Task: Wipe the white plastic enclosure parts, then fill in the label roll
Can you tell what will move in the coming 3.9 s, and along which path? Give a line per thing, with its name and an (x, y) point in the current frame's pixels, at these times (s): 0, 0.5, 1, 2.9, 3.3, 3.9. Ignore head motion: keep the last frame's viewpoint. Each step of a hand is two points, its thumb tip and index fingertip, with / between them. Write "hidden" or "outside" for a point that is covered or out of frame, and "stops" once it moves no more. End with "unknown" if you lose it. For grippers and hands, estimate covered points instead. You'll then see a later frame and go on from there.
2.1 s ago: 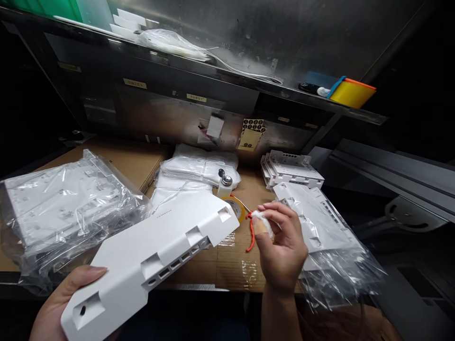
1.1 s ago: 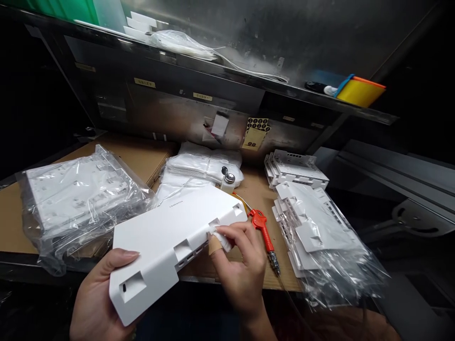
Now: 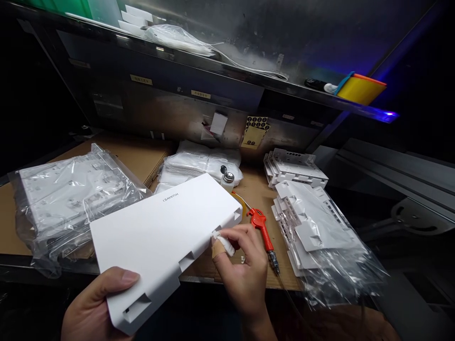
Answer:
white plastic enclosure cover: (164, 242) (165, 240) (165, 240) (181, 224) (178, 224) (184, 238)
small white wiping cloth: (224, 244) (228, 244) (229, 243) (189, 268) outside (263, 227)
left hand: (143, 276)/(145, 232) (142, 279)/(143, 235) (144, 283)/(147, 248) (147, 233)/(164, 213) (144, 223)/(168, 211) (93, 228)/(159, 218)
right hand: (221, 241)/(217, 239) (222, 238)/(221, 240) (223, 237)/(222, 240) (188, 269)/(183, 266) (127, 332)/(116, 338) (263, 225)/(256, 225)

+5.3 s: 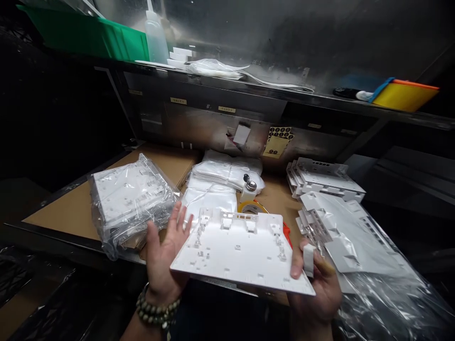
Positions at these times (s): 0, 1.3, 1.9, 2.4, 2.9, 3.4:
white plastic enclosure cover: (240, 251) (210, 231) (190, 230) (199, 253) (226, 258) (226, 262)
small white wiping cloth: (309, 260) (254, 268) (265, 249) (279, 218) (259, 211) (233, 209)
left hand: (166, 219)/(192, 206) (178, 216)/(180, 204) (154, 221)/(159, 213) (155, 243)/(153, 223) (218, 252)/(200, 215) (223, 246)/(210, 215)
right hand: (315, 251)/(305, 250) (252, 266)/(248, 263) (274, 253)/(268, 247) (282, 222)/(277, 217) (265, 219)/(261, 213) (245, 215)/(239, 208)

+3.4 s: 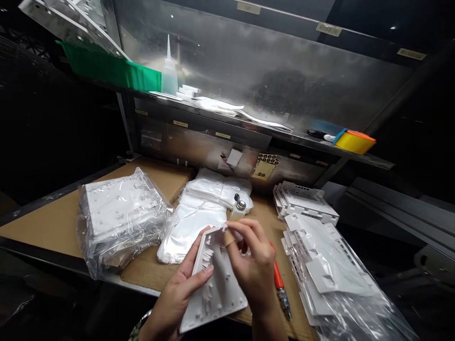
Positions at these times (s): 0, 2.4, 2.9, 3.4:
white plastic enclosure cover: (215, 279) hidden hidden (230, 300)
small white wiping cloth: (225, 226) (242, 237) stops
red air blow gun: (277, 275) hidden (290, 252) (276, 252)

